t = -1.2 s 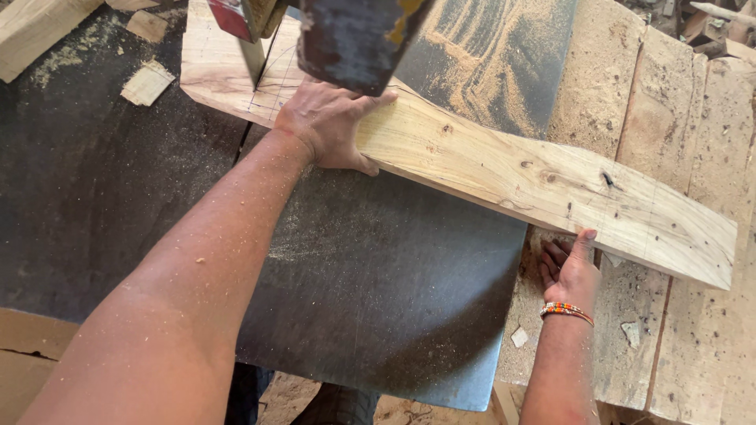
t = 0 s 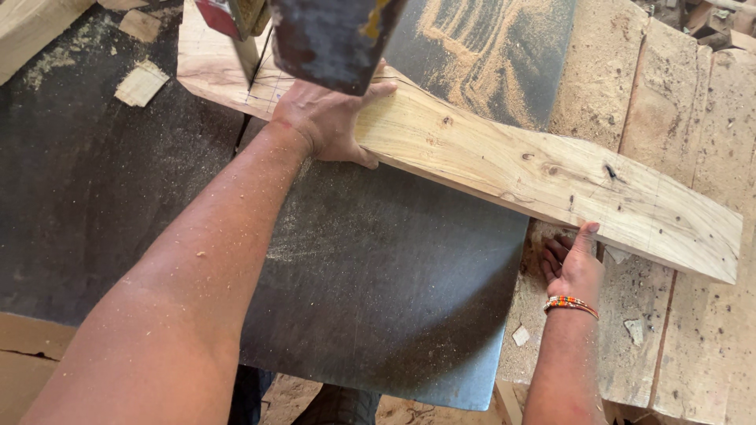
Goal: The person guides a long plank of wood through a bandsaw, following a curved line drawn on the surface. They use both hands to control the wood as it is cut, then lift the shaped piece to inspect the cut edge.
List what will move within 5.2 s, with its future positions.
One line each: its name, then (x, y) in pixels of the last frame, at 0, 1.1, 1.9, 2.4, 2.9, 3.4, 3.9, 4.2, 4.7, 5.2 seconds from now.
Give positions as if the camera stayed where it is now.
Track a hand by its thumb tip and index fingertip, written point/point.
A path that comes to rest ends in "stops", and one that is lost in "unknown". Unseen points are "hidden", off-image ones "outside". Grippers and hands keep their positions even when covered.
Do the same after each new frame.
long curved wooden plank: (475, 156) (459, 150) (455, 148) (455, 147) (462, 145) (463, 150) (463, 180) (425, 209) (405, 235) (377, 265)
left hand: (370, 177)/(391, 82) (356, 172)/(377, 79) (349, 169)/(369, 77) (347, 166)/(368, 74) (351, 158)/(368, 69) (386, 199)/(377, 116) (387, 270)/(378, 198) (348, 311)/(336, 240) (310, 358)/(308, 283) (252, 398)/(258, 328)
right hand: (597, 223)/(558, 238) (581, 223)/(543, 240) (577, 222)/(540, 240) (575, 221)/(541, 241) (568, 212)/(549, 223) (594, 123)/(681, 84) (449, 241)/(462, 229) (375, 311)/(388, 296) (343, 370)/(356, 349) (369, 379)/(373, 362)

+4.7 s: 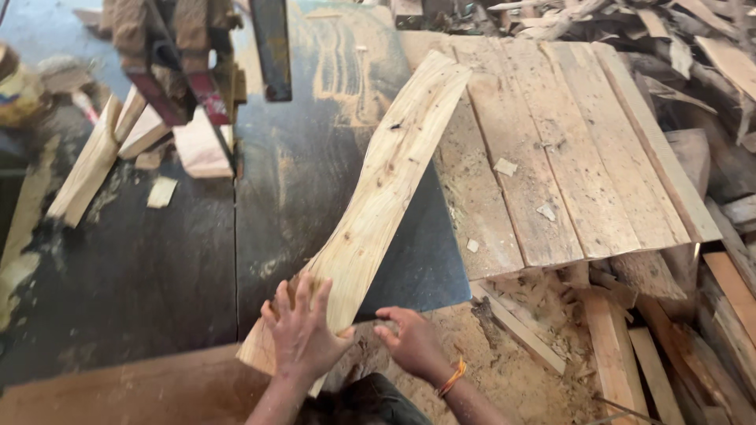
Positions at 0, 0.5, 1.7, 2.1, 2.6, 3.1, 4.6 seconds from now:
long curved wooden plank: (373, 213) (364, 241) (380, 229) (375, 195) (370, 174) (339, 144) (295, 188)
left hand: (350, 332)/(323, 277) (321, 382)/(302, 324) (333, 320)/(301, 274) (354, 296)/(330, 256) (337, 293)/(338, 260) (341, 235)/(336, 202) (322, 210)/(314, 188)
right hand: (378, 331)/(381, 316) (401, 333)/(400, 323) (412, 223)/(432, 190) (385, 215)/(400, 183) (387, 186)/(398, 156) (337, 129)/(364, 104) (302, 99)/(313, 94)

